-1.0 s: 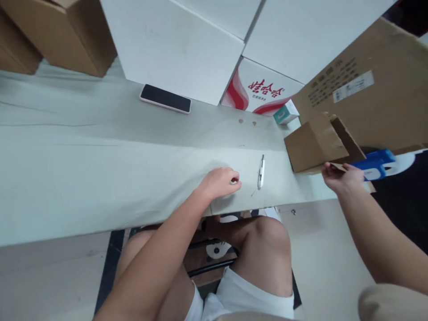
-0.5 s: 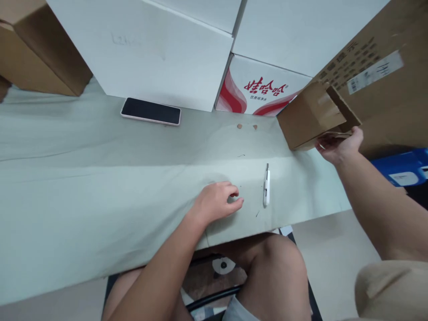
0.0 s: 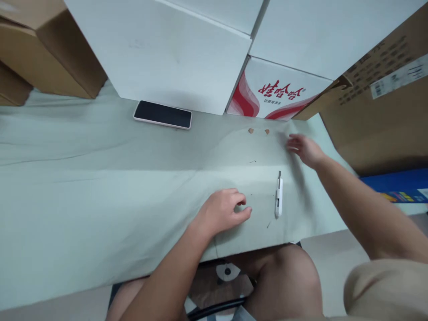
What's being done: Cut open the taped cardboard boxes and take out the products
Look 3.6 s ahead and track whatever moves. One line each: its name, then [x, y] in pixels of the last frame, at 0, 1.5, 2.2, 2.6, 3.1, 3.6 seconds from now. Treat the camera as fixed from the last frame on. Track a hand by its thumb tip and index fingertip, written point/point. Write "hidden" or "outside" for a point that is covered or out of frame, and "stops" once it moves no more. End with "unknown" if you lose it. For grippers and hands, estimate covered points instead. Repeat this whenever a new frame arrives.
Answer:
white utility knife: [278, 194] [41, 62] [279, 210] [272, 211] [265, 213] [303, 201]
taped brown cardboard box: [57, 49] [53, 63] [207, 186] [194, 179] [196, 176] [211, 180]
left hand: [247, 209]/[243, 211] [181, 193]/[183, 199] [130, 200]/[140, 161] [158, 188]/[158, 155] [172, 197]/[178, 164] [195, 209]/[191, 165]
right hand: [298, 133]/[289, 138] [22, 73]/[40, 53] [284, 206]/[272, 208] [272, 215]/[262, 205] [266, 216]/[254, 209] [303, 205]/[304, 188]

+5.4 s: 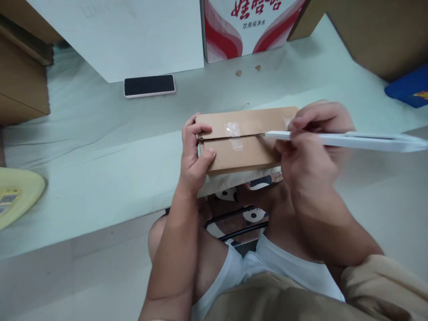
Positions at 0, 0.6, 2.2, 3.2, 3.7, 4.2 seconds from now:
white utility knife: [338, 140] [393, 121] [301, 130] [283, 123] [298, 121] [268, 127]
taped brown cardboard box: [244, 140] [253, 139] [216, 147] [205, 147] [189, 147] hidden
left hand: [216, 153]/[212, 131] [214, 153]/[208, 129] [106, 156]/[173, 152] [114, 155]/[176, 154] [86, 157]/[159, 153] unknown
right hand: [312, 125]/[308, 124] [364, 110]/[352, 107] [302, 120]/[274, 118] [265, 118]/[267, 127] [279, 116]/[274, 121] [276, 118]/[266, 109]

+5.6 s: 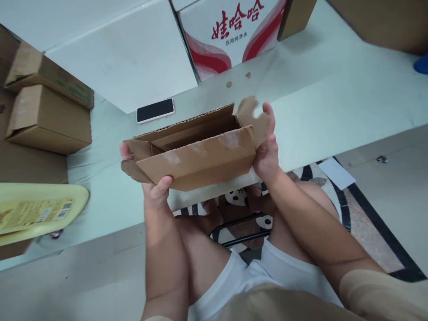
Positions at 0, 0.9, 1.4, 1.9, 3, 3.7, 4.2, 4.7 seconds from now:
taped brown cardboard box: [195, 152] [169, 131] [167, 148] hidden [42, 184] [23, 188] stops
yellow snack box: hidden hidden [174, 138] [206, 149] hidden [212, 93] outside [308, 75]
left hand: [172, 181]/[125, 149] [131, 161]/[140, 146] [187, 186]/[116, 154] unknown
right hand: [272, 134]/[252, 104] [231, 150]/[227, 127] [267, 123]/[263, 115] [242, 141]/[230, 135] unknown

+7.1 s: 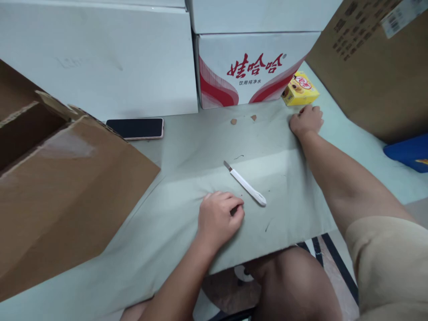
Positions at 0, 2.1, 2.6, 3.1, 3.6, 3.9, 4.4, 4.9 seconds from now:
white utility knife: [245, 184] [245, 184] [245, 184] [195, 175] outside outside [283, 219] [338, 219]
taped brown cardboard box: [64, 192] [343, 100] [318, 76] stops
narrow taped brown cardboard box: outside outside outside outside outside outside [145, 218] [173, 269]
left hand: [236, 206]/[242, 208] [226, 208]/[229, 218] [220, 207]/[224, 217] [191, 227]/[199, 232] [157, 220]/[160, 233] [123, 219]/[130, 227] [61, 229]/[56, 192] [120, 256]/[125, 201]
right hand: [295, 116]/[298, 112] [401, 98]/[361, 106] [273, 152]/[273, 149] [199, 189]/[207, 190] outside outside [239, 203]/[235, 168] [275, 203]/[262, 181]

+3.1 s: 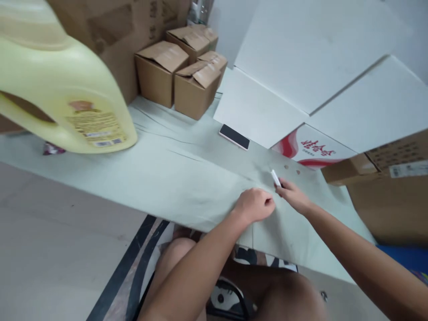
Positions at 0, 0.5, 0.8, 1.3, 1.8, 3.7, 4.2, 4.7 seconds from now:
white utility knife: [276, 178] [194, 93] [217, 97] [333, 219] [357, 235] [417, 298] [416, 296] hidden
narrow taped brown cardboard box: [197, 88] [190, 91] [201, 98] [274, 181] [286, 197] [337, 241] [337, 240] [297, 214]
white Super Meal box: hidden hidden hidden hidden hidden hidden [339, 239] [298, 206]
left hand: [270, 202]/[269, 209] [256, 187]/[255, 195] [245, 176]/[246, 182] [248, 164]/[248, 149] [279, 187]/[269, 169] [308, 250]/[302, 214] [309, 251]/[299, 206] [299, 221]/[281, 190]
right hand: [273, 187]/[276, 190] [187, 93]/[194, 87] [207, 108]/[211, 97] [306, 203]/[303, 187] [321, 215]/[314, 202] [380, 286]/[376, 275] [382, 276]/[389, 276] [319, 213]/[318, 208]

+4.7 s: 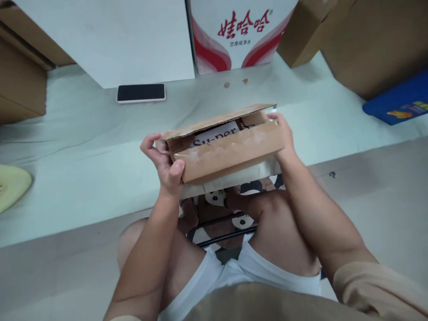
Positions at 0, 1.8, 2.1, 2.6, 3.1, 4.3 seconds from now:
narrow taped brown cardboard box: [224, 145] [200, 161] [196, 158] [156, 142] [55, 116] [55, 116]
white Super Meal box: [217, 136] [193, 158] [197, 150] hidden [227, 97] [202, 63]
left hand: [184, 165]/[159, 139] [139, 165]/[149, 169] [131, 181]/[143, 165] [59, 169]/[69, 170] [80, 167]/[73, 166] [177, 124]/[185, 117]
right hand: [261, 125]/[263, 118] [215, 158]/[219, 152] [224, 156]/[212, 139] unknown

